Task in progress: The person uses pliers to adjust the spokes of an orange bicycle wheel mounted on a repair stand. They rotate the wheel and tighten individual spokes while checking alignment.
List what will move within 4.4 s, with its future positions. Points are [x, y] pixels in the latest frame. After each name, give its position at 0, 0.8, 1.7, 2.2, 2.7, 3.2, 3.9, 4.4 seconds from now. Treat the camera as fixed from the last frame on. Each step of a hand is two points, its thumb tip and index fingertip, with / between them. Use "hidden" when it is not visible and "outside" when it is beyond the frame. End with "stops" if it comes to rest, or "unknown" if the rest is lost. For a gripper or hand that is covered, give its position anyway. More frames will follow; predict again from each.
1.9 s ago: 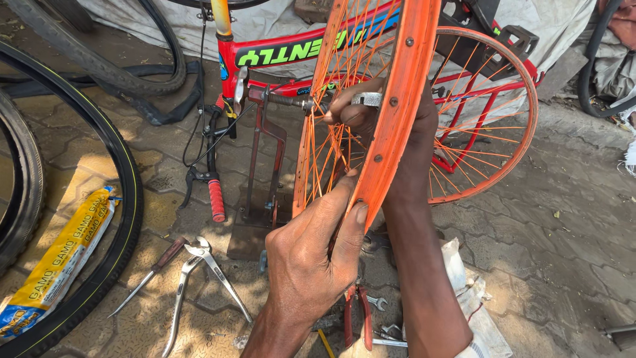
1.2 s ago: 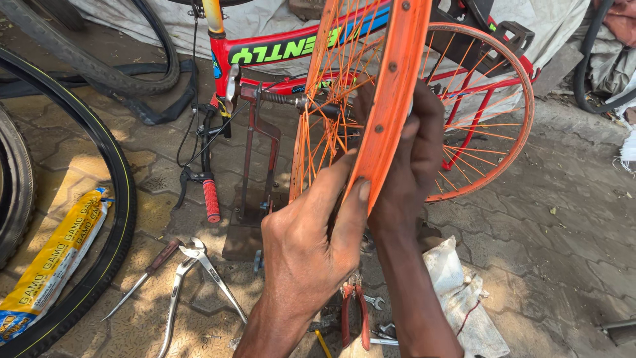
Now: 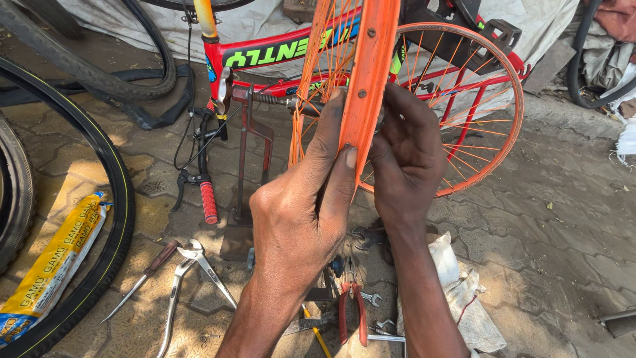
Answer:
round silver spoke wrench: [380, 117] hidden [348, 61] [353, 83] [358, 106] [356, 92] [347, 97] [357, 92]
left hand: [348, 155]/[329, 95] [353, 166]/[328, 101] [353, 130]/[338, 75] [335, 202]/[312, 144] [345, 194]/[329, 136] [343, 193]/[330, 136] [340, 215]/[333, 168] [341, 211]/[334, 169]
right hand: [364, 135]/[391, 98] [343, 104]/[369, 97] [365, 89]/[374, 91] [363, 129]/[380, 104] [354, 105]/[354, 79] [347, 110]/[375, 112] [363, 113]/[356, 101] [362, 91]/[358, 68]

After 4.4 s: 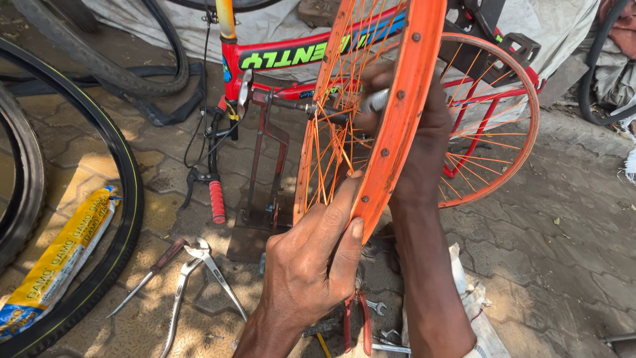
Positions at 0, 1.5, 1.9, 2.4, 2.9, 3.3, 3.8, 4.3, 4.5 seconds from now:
round silver spoke wrench: [376, 101] [364, 105] [373, 122] [365, 118] [366, 115] [367, 112] [366, 121] [369, 120] [374, 117]
left hand: [355, 219]/[350, 177] [362, 187]/[353, 124] [364, 207]/[337, 147] [355, 207]/[342, 154] [358, 206]/[344, 152] [358, 209]/[344, 156] [358, 218]/[346, 164] stops
right hand: [381, 101]/[377, 79] [362, 115]/[383, 119] [395, 140]/[395, 113] [381, 116]/[388, 100] [409, 126]/[391, 92] [360, 121]/[377, 109] [374, 126]/[383, 107] [344, 116]/[360, 105] [372, 129]/[361, 101]

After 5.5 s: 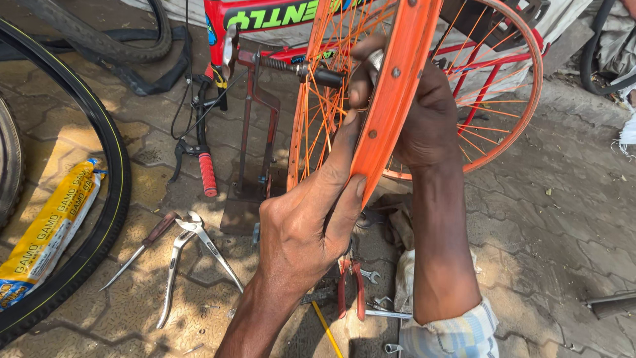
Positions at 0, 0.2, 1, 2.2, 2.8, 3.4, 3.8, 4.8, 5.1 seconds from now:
orange bicycle wheel: [362, 84] [362, 81] [368, 80] [372, 77] [377, 69] [374, 70] [373, 68] [372, 80] [365, 80]
round silver spoke wrench: [376, 64] [372, 64] [364, 53] [364, 65] [372, 59] [382, 52] [380, 58] [373, 71] [374, 50]
left hand: [359, 180]/[346, 121] [358, 177]/[345, 117] [367, 171]/[345, 105] [363, 176]/[351, 108] [376, 140]/[360, 67] [376, 139]/[364, 61] [376, 134]/[361, 59] [364, 172]/[350, 113] [363, 171]/[348, 116]
right hand: [370, 87]/[361, 52] [360, 71]/[395, 36] [370, 91]/[381, 59] [375, 75]/[377, 58] [380, 68]/[369, 55] [394, 82]/[412, 92] [373, 94]/[393, 98] [369, 71]/[391, 56] [360, 67]/[354, 32]

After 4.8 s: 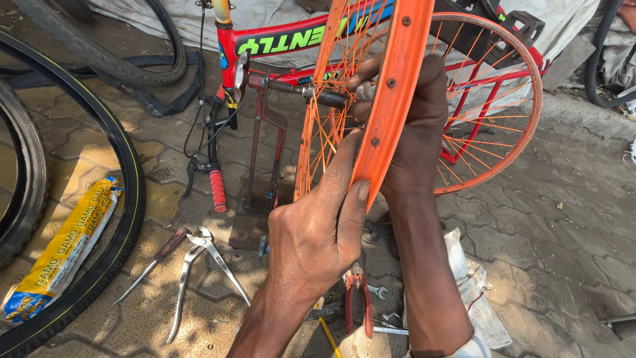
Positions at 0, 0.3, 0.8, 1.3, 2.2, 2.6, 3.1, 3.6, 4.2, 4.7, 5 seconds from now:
round silver spoke wrench: [366, 92] [364, 73] [369, 79] [368, 85] [368, 98] [372, 86] [381, 83] [379, 79] [376, 73] [361, 77] [370, 80]
left hand: [360, 183]/[345, 129] [359, 183]/[344, 132] [360, 184]/[348, 134] [359, 192]/[347, 145] [360, 201]/[346, 156] [365, 196]/[345, 149] [361, 202]/[351, 160] [356, 203]/[348, 172] [360, 190]/[351, 158] stops
right hand: [362, 91]/[381, 77] [352, 89]/[346, 58] [378, 93]/[400, 84] [340, 101]/[345, 71] [372, 109]/[388, 99] [366, 115]/[395, 108] [387, 85]/[376, 69] [364, 102]/[382, 64] [382, 95]/[403, 93] [377, 99]/[371, 74] [381, 80]/[373, 44]

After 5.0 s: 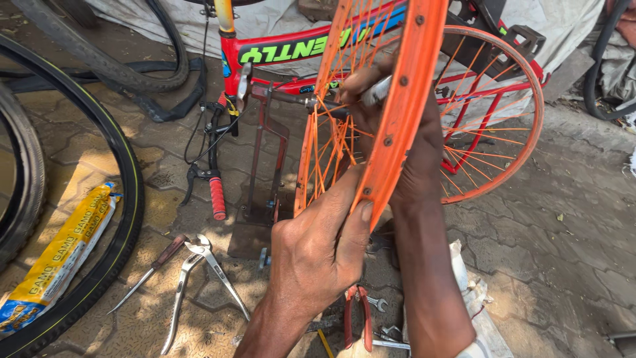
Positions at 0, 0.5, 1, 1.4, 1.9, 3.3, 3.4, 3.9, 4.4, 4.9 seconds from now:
round silver spoke wrench: [377, 92] [377, 95] [378, 85] [375, 92] [372, 101] [425, 93] [429, 92] [371, 104] [372, 85] [375, 88]
left hand: [364, 204]/[355, 167] [362, 205]/[357, 171] [365, 202]/[360, 166] [365, 206]/[360, 170] [370, 184]/[345, 129] [388, 158]/[359, 102] [380, 173]/[349, 113] [362, 202]/[350, 150] [362, 199]/[353, 146] [366, 198]/[354, 144]
right hand: [388, 92]/[379, 57] [362, 96]/[383, 55] [384, 104]/[367, 66] [398, 100]/[401, 82] [375, 117]/[393, 83] [394, 98]/[409, 105] [402, 108]/[422, 97] [382, 95]/[378, 80] [349, 99]/[352, 64] [367, 94]/[398, 90]

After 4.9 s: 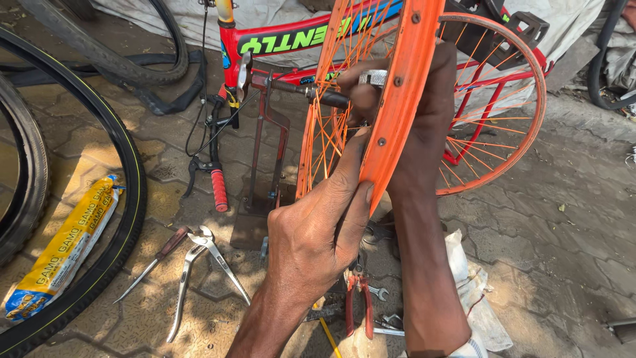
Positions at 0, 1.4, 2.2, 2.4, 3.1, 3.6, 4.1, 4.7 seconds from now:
orange bicycle wheel: [369, 101] [371, 95] [373, 85] [374, 87] [370, 92] [374, 101] [370, 98] [369, 94]
round silver spoke wrench: [374, 79] [377, 77] hidden hidden hidden [372, 103] [376, 81] [367, 96]
left hand: [365, 189]/[353, 135] [364, 191]/[352, 139] [383, 139]/[364, 66] [383, 141]/[369, 72] [392, 133]/[357, 62] [363, 199]/[351, 138] [361, 195]/[350, 134] [356, 189]/[341, 126]
right hand: [366, 84]/[398, 80] [355, 82]/[390, 85] [398, 81]/[382, 68] [377, 88]/[378, 61] [402, 89]/[410, 87] [384, 101]/[364, 84] [357, 91]/[392, 89] [363, 115]/[393, 100]

